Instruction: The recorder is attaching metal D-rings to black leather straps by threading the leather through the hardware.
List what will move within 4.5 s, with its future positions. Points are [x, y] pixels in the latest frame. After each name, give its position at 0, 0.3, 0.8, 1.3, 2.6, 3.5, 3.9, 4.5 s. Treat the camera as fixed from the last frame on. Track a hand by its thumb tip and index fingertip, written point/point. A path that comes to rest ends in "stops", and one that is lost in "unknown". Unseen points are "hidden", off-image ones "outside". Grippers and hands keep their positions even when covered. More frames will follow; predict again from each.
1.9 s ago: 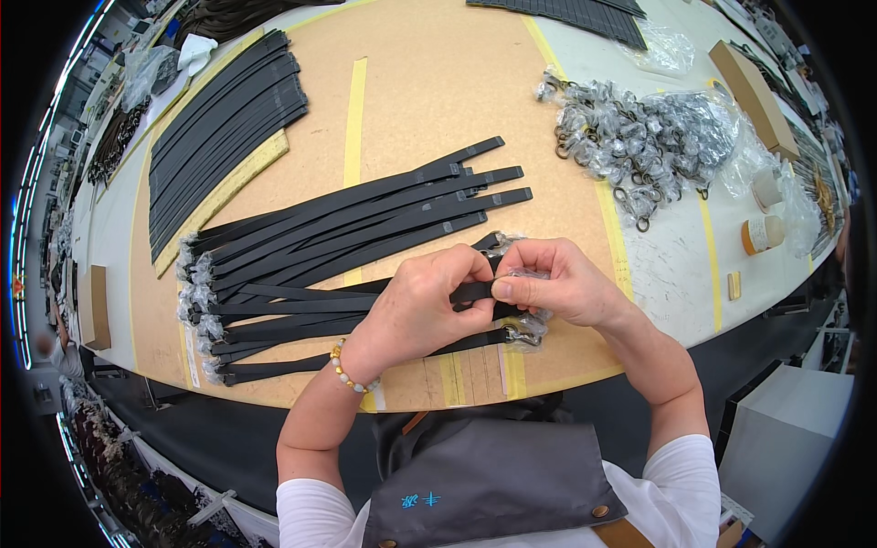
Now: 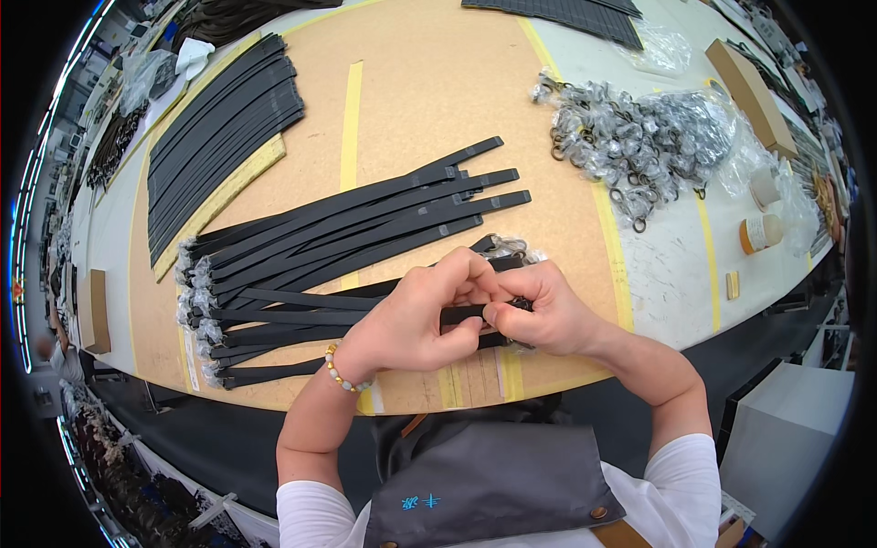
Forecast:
black leather strap: [377, 234] [377, 234] [370, 240] [349, 250] [331, 271] [333, 285] [335, 290] [340, 288]
plastic-wrapped metal ring clasp: [519, 303] [518, 286] [550, 299] [550, 299] [550, 299] hidden hidden hidden
plastic-wrapped metal ring clasp: hidden hidden hidden hidden [531, 188] [516, 235] [492, 257] [508, 286]
left hand: [479, 323]/[485, 293] [450, 304]/[456, 280] [475, 288]/[477, 282] [460, 241]/[462, 219] [450, 244]/[446, 221] [464, 265]/[460, 242] [474, 277]/[468, 252] [484, 302]/[488, 283]
right hand: [490, 312]/[508, 323] [505, 304]/[499, 311] [527, 209]/[525, 199] [521, 210]/[528, 203] [532, 204]/[539, 193] [506, 261]/[522, 251] [507, 262]/[505, 239] [506, 296]/[492, 283]

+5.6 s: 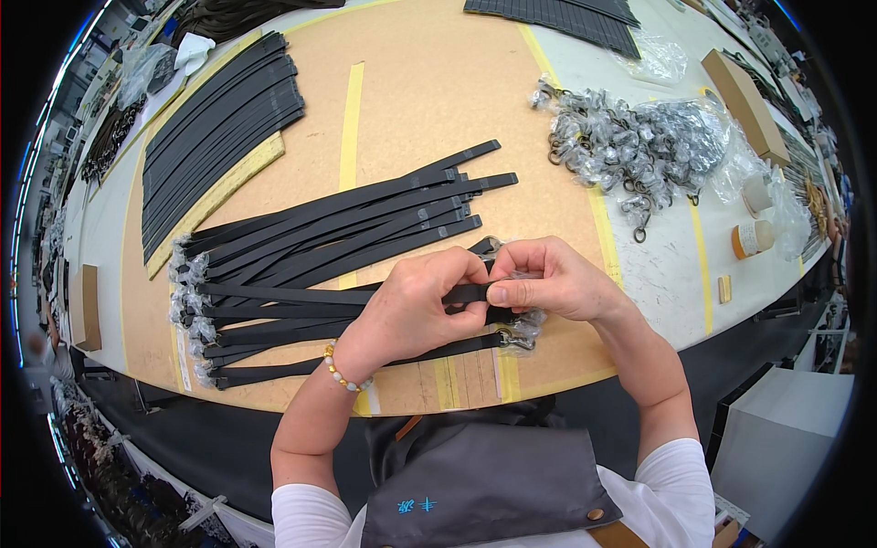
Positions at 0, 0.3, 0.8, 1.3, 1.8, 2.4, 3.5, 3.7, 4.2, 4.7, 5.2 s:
black leather strap: [340, 296] [340, 297] [340, 295] [315, 294] [373, 306] hidden hidden hidden hidden hidden hidden
black leather strap: [359, 258] [359, 258] [359, 258] [359, 258] [318, 259] [310, 262] [329, 272] [334, 273] [333, 292] [335, 296] [340, 299]
plastic-wrapped metal ring clasp: [521, 275] [520, 276] [512, 281] [515, 283] [493, 302] [538, 296] hidden hidden hidden hidden hidden
plastic-wrapped metal ring clasp: hidden hidden hidden hidden hidden [590, 191] [525, 220] [519, 228] [496, 248] [498, 288] [518, 281]
left hand: [479, 301]/[478, 283] [479, 301]/[478, 283] [476, 307]/[493, 271] [416, 234]/[417, 222] [414, 229]/[401, 218] [412, 214]/[403, 202] [461, 253]/[452, 235] [463, 260]/[454, 239] [472, 274]/[466, 250] [477, 293]/[480, 274] [481, 296]/[479, 275]
right hand: [491, 293]/[496, 293] [490, 294]/[496, 294] [483, 297]/[496, 296] [480, 299]/[499, 306] [466, 318]/[504, 306] [582, 205]/[603, 187] [538, 213]/[526, 183] [530, 222]/[521, 191] [514, 251]/[509, 229] [520, 285]/[505, 268] [491, 290]/[494, 284]

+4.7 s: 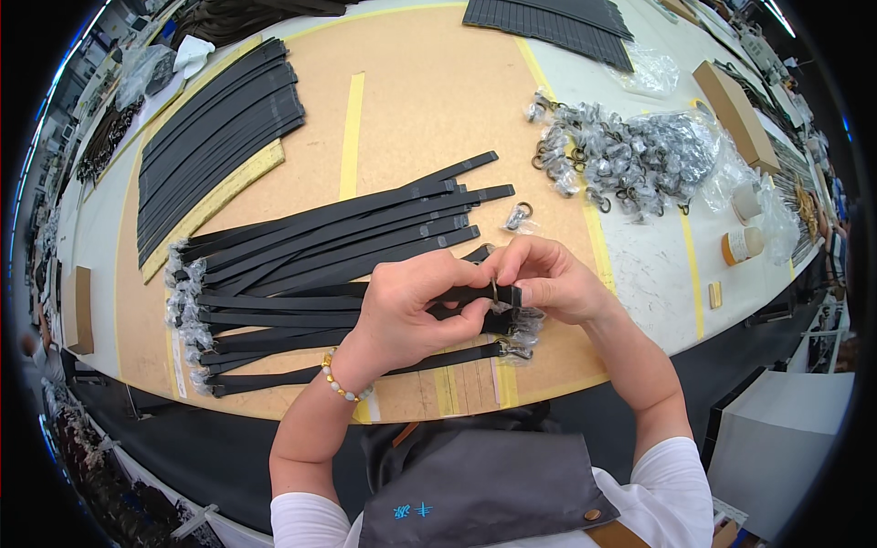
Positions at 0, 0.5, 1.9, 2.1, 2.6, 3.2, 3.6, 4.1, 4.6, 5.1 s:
black leather strap: [340, 303] [343, 306] [342, 308] [342, 308] [320, 307] [315, 307] [319, 301] hidden hidden hidden
black leather strap: [356, 262] [356, 262] [356, 262] [356, 262] [356, 262] [327, 279] [330, 276] [329, 288] [331, 289] [333, 301]
plastic-wrapped metal ring clasp: [497, 296] [515, 289] [506, 288] [509, 292] [508, 299] [516, 286] [539, 293] hidden hidden hidden
plastic-wrapped metal ring clasp: [519, 216] [519, 216] [519, 216] [519, 216] [519, 216] [519, 216] [517, 219] [518, 219] [503, 243] [487, 278]
left hand: [478, 300]/[481, 282] [481, 304]/[479, 283] [477, 307]/[477, 286] [477, 306]/[480, 283] [420, 240]/[419, 234] [432, 254]/[422, 242] [436, 240]/[431, 218] [452, 253]/[448, 235] [454, 266]/[452, 240] [472, 286]/[470, 268]
right hand: [519, 292]/[505, 276] [490, 298]/[492, 292] [486, 297]/[491, 299] [488, 297]/[490, 297] [476, 303]/[503, 303] [487, 291]/[500, 295] [515, 219]/[519, 217] [519, 229]/[528, 221] [513, 251]/[514, 234] [504, 273]/[493, 250]

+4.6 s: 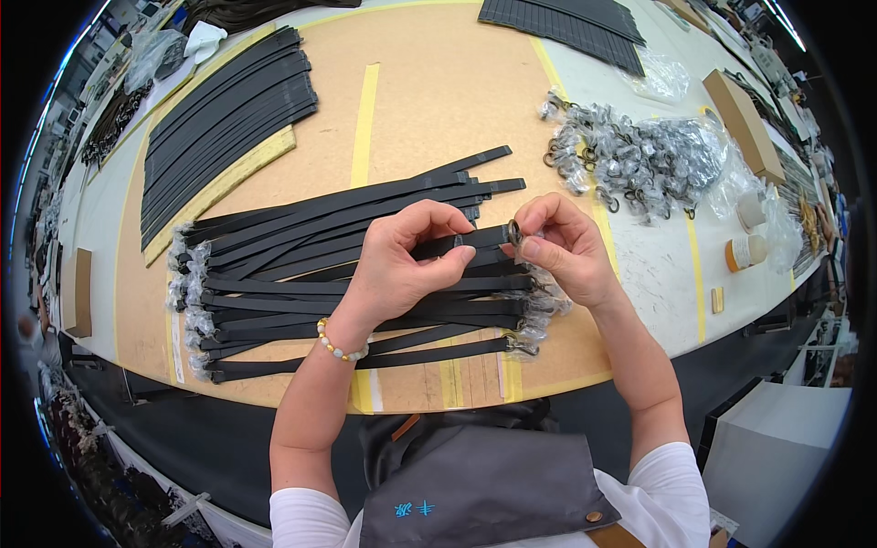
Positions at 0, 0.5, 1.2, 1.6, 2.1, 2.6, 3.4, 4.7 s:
black leather strap: [343, 273] [345, 285] [351, 287] [351, 288] [350, 287] [352, 287] [323, 287] hidden
black leather strap: hidden [362, 248] [362, 248] [362, 248] [362, 248] [362, 248] [334, 255] [331, 269]
plastic-wrapped metal ring clasp: [517, 234] [500, 269] [519, 275] [520, 276] [521, 277] [514, 284] [513, 296] [546, 303]
left hand: [466, 256]/[464, 230] [484, 276]/[482, 258] [485, 295]/[485, 271] [484, 299]/[481, 275] [480, 299]/[480, 278] [484, 301]/[490, 271] [430, 233]/[424, 217] [453, 241]/[453, 217]
right hand: [525, 244]/[526, 227] [515, 265]/[505, 242] [498, 292]/[496, 290] [495, 291]/[497, 290] [495, 291]/[494, 290] [491, 294]/[494, 295] [484, 303]/[517, 308] [531, 212]/[531, 204]

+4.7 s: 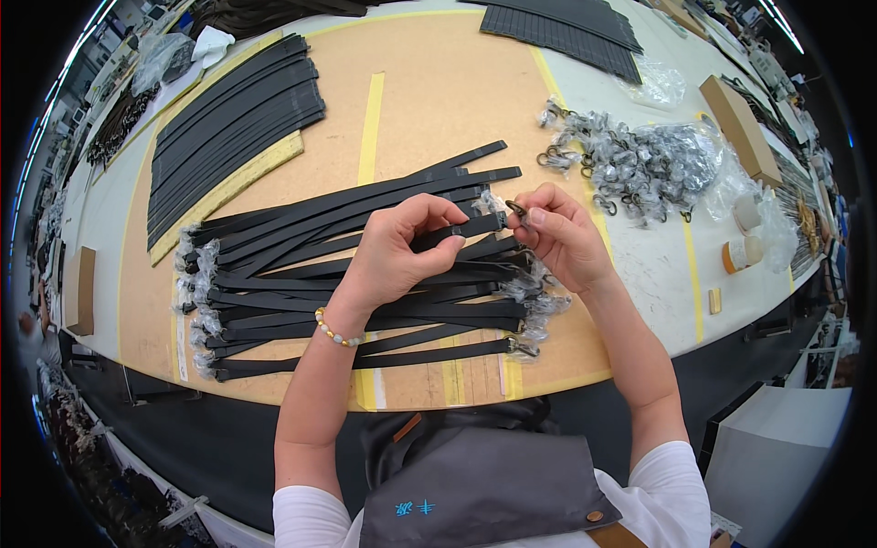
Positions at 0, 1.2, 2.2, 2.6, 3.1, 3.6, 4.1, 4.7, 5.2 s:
black leather strap: [340, 266] [352, 283] [353, 283] [354, 285] [354, 285] [330, 284] [324, 284] hidden hidden
plastic-wrapped metal ring clasp: [521, 212] [511, 285] [522, 277] [513, 284] [513, 290] [515, 292] [543, 297] hidden hidden
plastic-wrapped metal ring clasp: [492, 204] [507, 211] [507, 211] [507, 211] [507, 211] [507, 211] [535, 216] stops
left hand: [456, 242]/[457, 219] [484, 291]/[492, 276] [486, 295]/[484, 275] [487, 298]/[494, 271] [472, 304]/[494, 270] [444, 232]/[440, 218] [456, 237]/[443, 228] [466, 240]/[468, 220] [468, 240]/[468, 220]
right hand: [531, 214]/[530, 207] [505, 294]/[500, 281] [497, 285]/[507, 288] [492, 288]/[497, 290] [493, 296]/[509, 306] [487, 292]/[504, 290] [541, 225]/[526, 209] [545, 212]/[536, 189] [532, 222]/[526, 204]

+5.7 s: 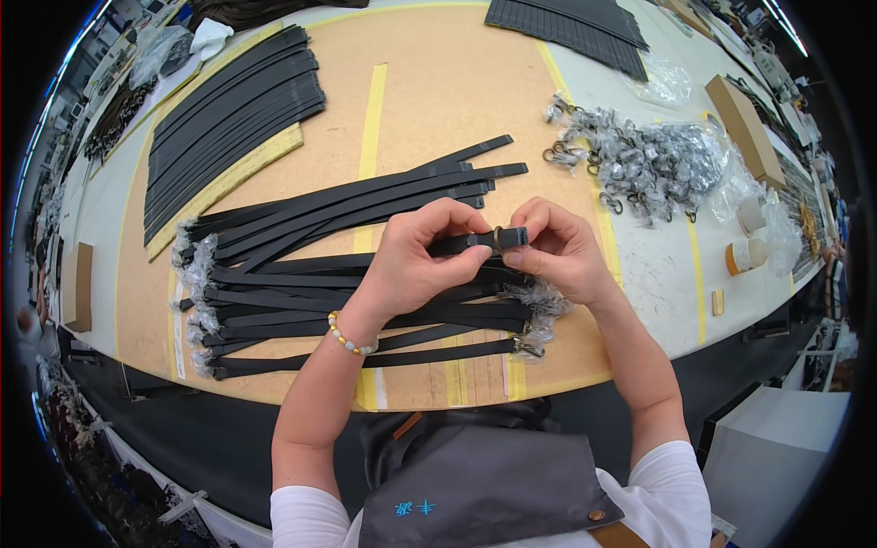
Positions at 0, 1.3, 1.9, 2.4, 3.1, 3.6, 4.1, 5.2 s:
black leather strap: [370, 197] [370, 197] [370, 197] [370, 197] [370, 197] [370, 197] [370, 197] [362, 256]
plastic-wrapped metal ring clasp: [499, 241] [527, 266] [529, 269] [529, 271] [526, 272] [522, 283] [558, 306] hidden
plastic-wrapped metal ring clasp: hidden hidden hidden hidden hidden hidden [597, 200] [544, 235]
left hand: [483, 254]/[478, 233] [491, 287]/[482, 267] [490, 289]/[485, 271] [489, 289]/[485, 269] [486, 292]/[491, 262] [493, 299]/[478, 300] [490, 238]/[486, 232] [501, 261]/[502, 236]
right hand: [512, 261]/[523, 240] [504, 275]/[508, 279] [501, 277]/[513, 283] [500, 281]/[512, 284] [503, 284]/[513, 283] [499, 303]/[512, 297] [604, 201]/[611, 194] [552, 218]/[539, 221]

